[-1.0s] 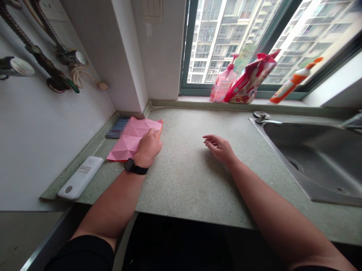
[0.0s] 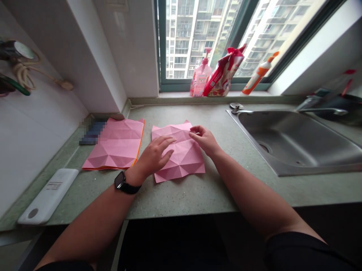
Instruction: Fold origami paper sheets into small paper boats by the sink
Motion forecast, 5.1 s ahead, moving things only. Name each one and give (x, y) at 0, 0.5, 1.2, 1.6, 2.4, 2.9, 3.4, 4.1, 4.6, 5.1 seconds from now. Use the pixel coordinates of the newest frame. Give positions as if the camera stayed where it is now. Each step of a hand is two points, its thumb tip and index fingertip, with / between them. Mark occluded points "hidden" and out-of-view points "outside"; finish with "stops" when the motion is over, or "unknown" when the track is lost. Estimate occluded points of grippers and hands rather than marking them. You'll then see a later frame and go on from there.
pink origami paper sheet: (176, 151) (177, 153) (176, 155) (177, 156) (175, 142) (174, 142) (174, 134) (172, 143) (172, 144) (170, 144)
left hand: (172, 150)/(178, 141) (166, 155)/(170, 148) (173, 151)/(169, 140) (174, 152)/(168, 140) (174, 158)/(173, 147) (159, 167)/(160, 164) (154, 137)/(155, 137) (149, 134)/(151, 130) (162, 145)/(167, 137) (170, 155)/(168, 142)
right hand: (188, 134)/(189, 132) (186, 141)/(184, 136) (180, 152)/(178, 142) (179, 149)/(178, 138) (182, 149)/(179, 143) (182, 151)/(180, 144) (197, 141)/(187, 140) (191, 135)/(187, 137) (193, 133)/(190, 128) (175, 157)/(173, 144)

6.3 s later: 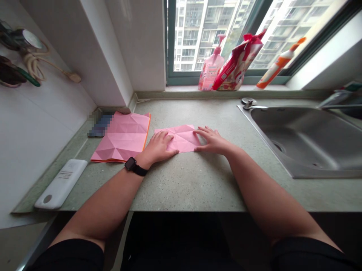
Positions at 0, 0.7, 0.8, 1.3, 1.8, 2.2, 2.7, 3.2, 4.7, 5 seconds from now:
pink origami paper sheet: (178, 139) (177, 139) (177, 139) (177, 138) (179, 137) (179, 138) (180, 131) (187, 141) (182, 137) (180, 135)
left hand: (177, 152)/(174, 139) (179, 151)/(175, 138) (178, 151)/(175, 137) (162, 153)/(160, 134) (177, 153)/(179, 143) (174, 147)/(176, 148) (164, 129)/(164, 131) (169, 134)/(167, 129) (166, 138)/(167, 140) (169, 138)/(167, 139)
right hand: (193, 150)/(191, 133) (185, 149)/(182, 141) (185, 148)/(183, 141) (186, 148)/(184, 140) (186, 146)/(184, 140) (189, 140)/(185, 141) (197, 140)/(195, 130) (207, 122)/(209, 117) (205, 143)/(190, 140) (192, 142)/(189, 142)

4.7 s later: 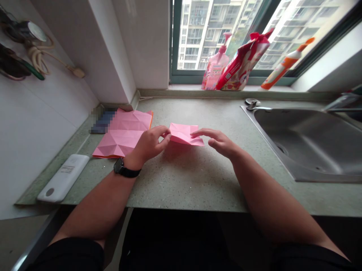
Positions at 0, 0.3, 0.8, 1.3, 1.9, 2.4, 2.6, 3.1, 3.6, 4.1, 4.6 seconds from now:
left hand: (168, 136)/(169, 138) (171, 137)/(169, 138) (164, 145)/(171, 146) (164, 146)/(170, 146) (169, 142)/(167, 128) (173, 146)/(180, 146) (176, 145)/(178, 145) (179, 147)/(183, 148) (177, 146)/(182, 149) (182, 152)/(186, 149) (172, 152)/(174, 151)
right hand: (207, 142)/(191, 138) (194, 141)/(191, 141) (196, 146)/(189, 144) (198, 143)/(192, 143) (196, 139)/(195, 128) (192, 139)/(189, 139) (187, 142)/(189, 139) (185, 144)/(189, 138) (202, 138)/(201, 129) (187, 143)/(185, 139) (188, 144)/(186, 139)

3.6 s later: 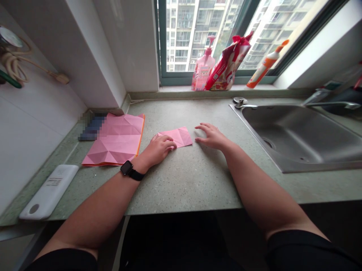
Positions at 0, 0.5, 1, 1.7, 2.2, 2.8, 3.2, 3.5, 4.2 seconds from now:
pink origami paper sheet: (176, 138) (174, 139) (174, 139) (173, 142) (172, 144) (167, 124) (168, 136) (170, 138) (174, 138)
left hand: (170, 148)/(176, 150) (176, 154)/(180, 150) (166, 154)/(168, 153) (161, 141)/(159, 133) (157, 138)/(158, 138) (156, 132)/(158, 126) (174, 149)/(178, 140) (168, 151)/(167, 150) (170, 150)/(175, 142)
right hand: (195, 138)/(194, 129) (181, 145)/(179, 140) (181, 145)/(179, 140) (181, 148)/(178, 142) (181, 150)/(177, 144) (187, 135)/(187, 115) (181, 144)/(177, 145) (186, 148)/(180, 150) (187, 141)/(183, 132)

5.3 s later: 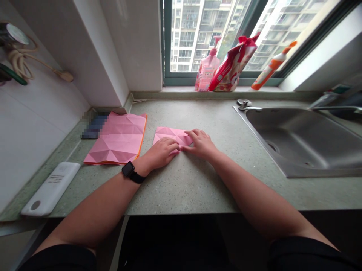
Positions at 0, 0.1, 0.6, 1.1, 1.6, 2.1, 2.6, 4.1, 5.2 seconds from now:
left hand: (178, 153)/(181, 152) (177, 153)/(182, 154) (175, 153)/(184, 151) (185, 157)/(186, 149) (181, 158)/(181, 157) (167, 153)/(169, 151) (164, 144)/(165, 144) (179, 162)/(183, 158) (166, 144)/(165, 145)
right hand: (181, 147)/(182, 133) (181, 147)/(182, 133) (193, 138)/(198, 127) (191, 139)/(187, 139) (185, 145)/(185, 144) (191, 142)/(190, 142) (188, 145)/(184, 148) (182, 150)/(179, 144) (180, 152)/(178, 143)

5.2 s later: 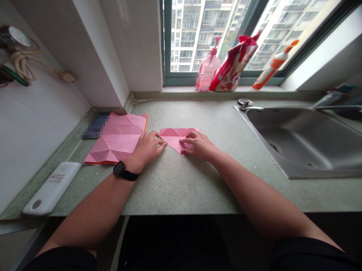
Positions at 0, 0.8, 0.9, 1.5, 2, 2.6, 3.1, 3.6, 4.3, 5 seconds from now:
pink origami paper sheet: (177, 139) (178, 139) (178, 138) (178, 139) (173, 149) (178, 144) (178, 144) stops
left hand: (166, 144)/(165, 145) (170, 147)/(174, 139) (176, 155)/(180, 148) (174, 155)/(177, 148) (170, 149)/(171, 144) (169, 150)/(170, 149) (165, 146)/(169, 140) (163, 141)/(167, 132) (171, 148)/(178, 150) (177, 153)/(181, 150)
right hand: (180, 152)/(178, 143) (181, 152)/(177, 144) (181, 152)/(177, 145) (184, 145)/(179, 141) (185, 157)/(172, 155) (185, 151)/(176, 144) (188, 148)/(179, 138) (190, 143)/(184, 135) (189, 144)/(186, 146) (187, 145)/(191, 143)

